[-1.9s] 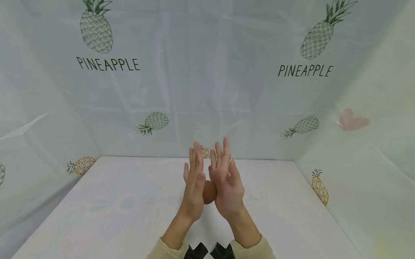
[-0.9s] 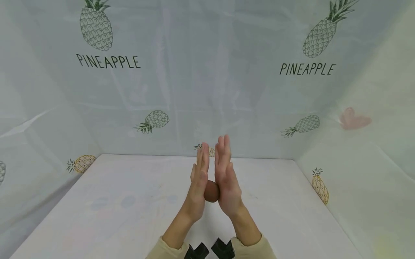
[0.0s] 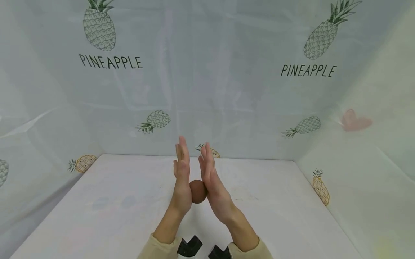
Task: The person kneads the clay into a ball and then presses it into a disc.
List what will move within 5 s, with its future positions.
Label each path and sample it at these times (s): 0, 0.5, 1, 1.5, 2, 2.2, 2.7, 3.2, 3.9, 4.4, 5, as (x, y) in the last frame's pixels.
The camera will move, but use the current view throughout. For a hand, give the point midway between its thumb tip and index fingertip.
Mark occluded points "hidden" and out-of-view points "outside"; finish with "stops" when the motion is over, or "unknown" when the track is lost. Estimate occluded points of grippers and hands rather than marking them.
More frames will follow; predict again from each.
brown clay ball: (198, 191) (216, 190) (199, 192) (215, 192) (200, 191) (205, 188) (208, 188) (205, 189) (196, 193) (217, 189) (199, 186)
left hand: (182, 150) (209, 160) (185, 152) (204, 161) (185, 153) (192, 155) (197, 155) (190, 153) (179, 152) (204, 161) (182, 150)
right hand: (211, 155) (230, 148) (207, 156) (229, 151) (218, 154) (227, 151) (221, 149) (231, 151) (207, 159) (232, 149) (211, 154)

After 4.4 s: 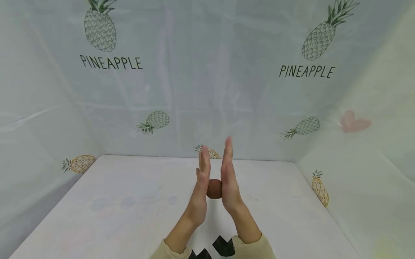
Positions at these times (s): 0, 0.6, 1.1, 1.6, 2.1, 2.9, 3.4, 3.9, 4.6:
brown clay ball: (215, 189) (197, 185) (211, 186) (197, 186) (207, 186) (182, 185) hidden hidden hidden
left hand: (202, 160) (181, 149) (201, 158) (183, 151) (196, 152) (185, 154) (180, 173) (176, 188) (175, 192)
right hand: (230, 149) (209, 154) (224, 149) (211, 155) (222, 152) (227, 156) (237, 172) (236, 189) (233, 200)

